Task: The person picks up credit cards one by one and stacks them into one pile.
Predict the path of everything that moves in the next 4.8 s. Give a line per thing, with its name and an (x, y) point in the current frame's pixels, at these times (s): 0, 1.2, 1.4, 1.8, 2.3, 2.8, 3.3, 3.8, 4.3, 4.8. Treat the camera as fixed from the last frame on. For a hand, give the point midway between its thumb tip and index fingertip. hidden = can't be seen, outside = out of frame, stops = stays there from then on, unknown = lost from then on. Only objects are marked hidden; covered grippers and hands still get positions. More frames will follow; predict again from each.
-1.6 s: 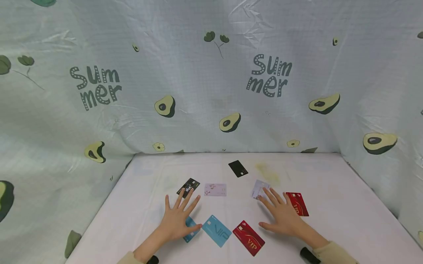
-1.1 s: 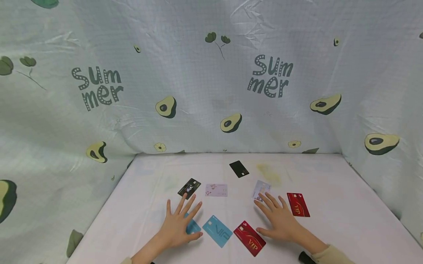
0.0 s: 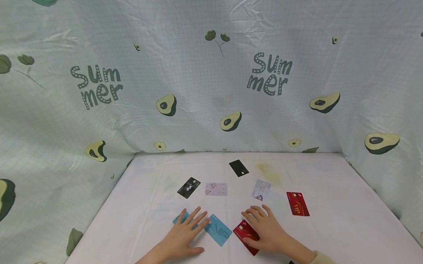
left hand: (205, 233) (209, 228) (210, 226) (211, 224) (211, 226) (211, 227) (210, 228) stops
right hand: (239, 227) (222, 234) (220, 234) stops

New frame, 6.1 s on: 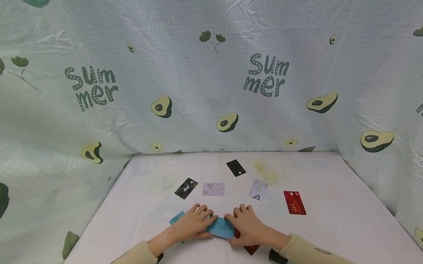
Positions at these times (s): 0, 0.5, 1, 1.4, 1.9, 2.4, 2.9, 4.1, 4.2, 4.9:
light blue VIP card: (221, 227) (225, 226) (229, 224) (232, 222) (235, 216) (236, 211) (237, 207) (237, 202) stops
left hand: (213, 227) (216, 226) (220, 225) (222, 223) (225, 218) (226, 213) (226, 208) (227, 203) stops
right hand: (224, 229) (228, 228) (233, 225) (236, 223) (239, 218) (240, 213) (240, 208) (241, 203) stops

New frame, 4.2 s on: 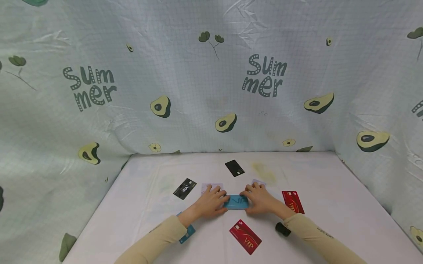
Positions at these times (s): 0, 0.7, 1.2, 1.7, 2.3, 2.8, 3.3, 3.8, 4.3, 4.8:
left hand: (227, 203) (227, 203) (227, 203) (228, 206) (231, 212) (231, 217) (236, 225) (241, 234) stops
right hand: (240, 203) (240, 203) (241, 202) (242, 204) (243, 207) (244, 212) (246, 221) (249, 230) (247, 240) (244, 244)

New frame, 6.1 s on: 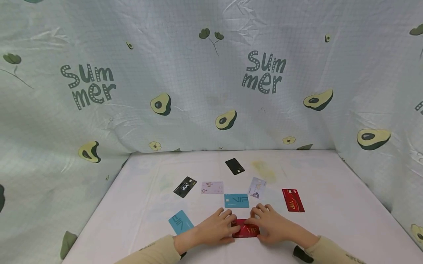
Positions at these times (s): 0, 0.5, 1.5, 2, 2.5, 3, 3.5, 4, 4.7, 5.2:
red VIP card: (245, 228) (245, 228) (246, 228) (246, 228) (246, 228) (246, 228) (246, 228) (246, 225) (244, 221) (241, 218)
left hand: (236, 235) (236, 231) (235, 230) (235, 229) (235, 230) (236, 229) (235, 228) (236, 226) (233, 223) (230, 219)
right hand: (247, 231) (248, 228) (249, 230) (248, 230) (248, 229) (248, 229) (248, 228) (248, 225) (246, 221) (243, 217)

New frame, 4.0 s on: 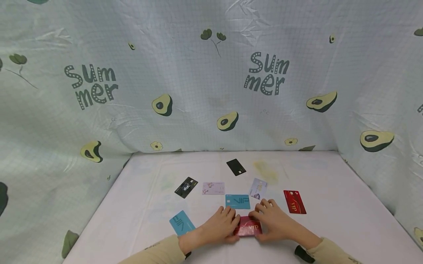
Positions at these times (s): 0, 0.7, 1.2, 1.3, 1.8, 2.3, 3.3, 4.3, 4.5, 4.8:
red VIP card: (247, 226) (245, 223) (242, 219) (242, 218) (239, 212) (238, 206) (238, 200) stops
left hand: (237, 227) (234, 225) (231, 220) (231, 219) (230, 212) (227, 207) (228, 200) stops
right hand: (249, 226) (247, 222) (244, 218) (244, 217) (243, 212) (242, 206) (242, 201) stops

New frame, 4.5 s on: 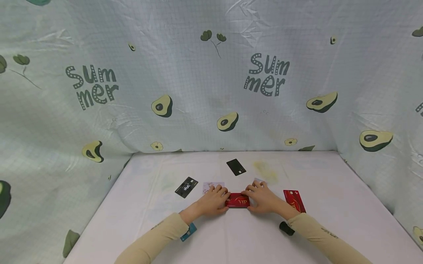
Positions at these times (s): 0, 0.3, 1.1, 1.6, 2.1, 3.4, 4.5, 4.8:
left hand: (227, 201) (227, 201) (227, 202) (226, 201) (222, 201) (208, 198) (203, 193) (203, 190)
right hand: (242, 201) (242, 201) (242, 202) (242, 201) (241, 201) (232, 193) (220, 188) (218, 188)

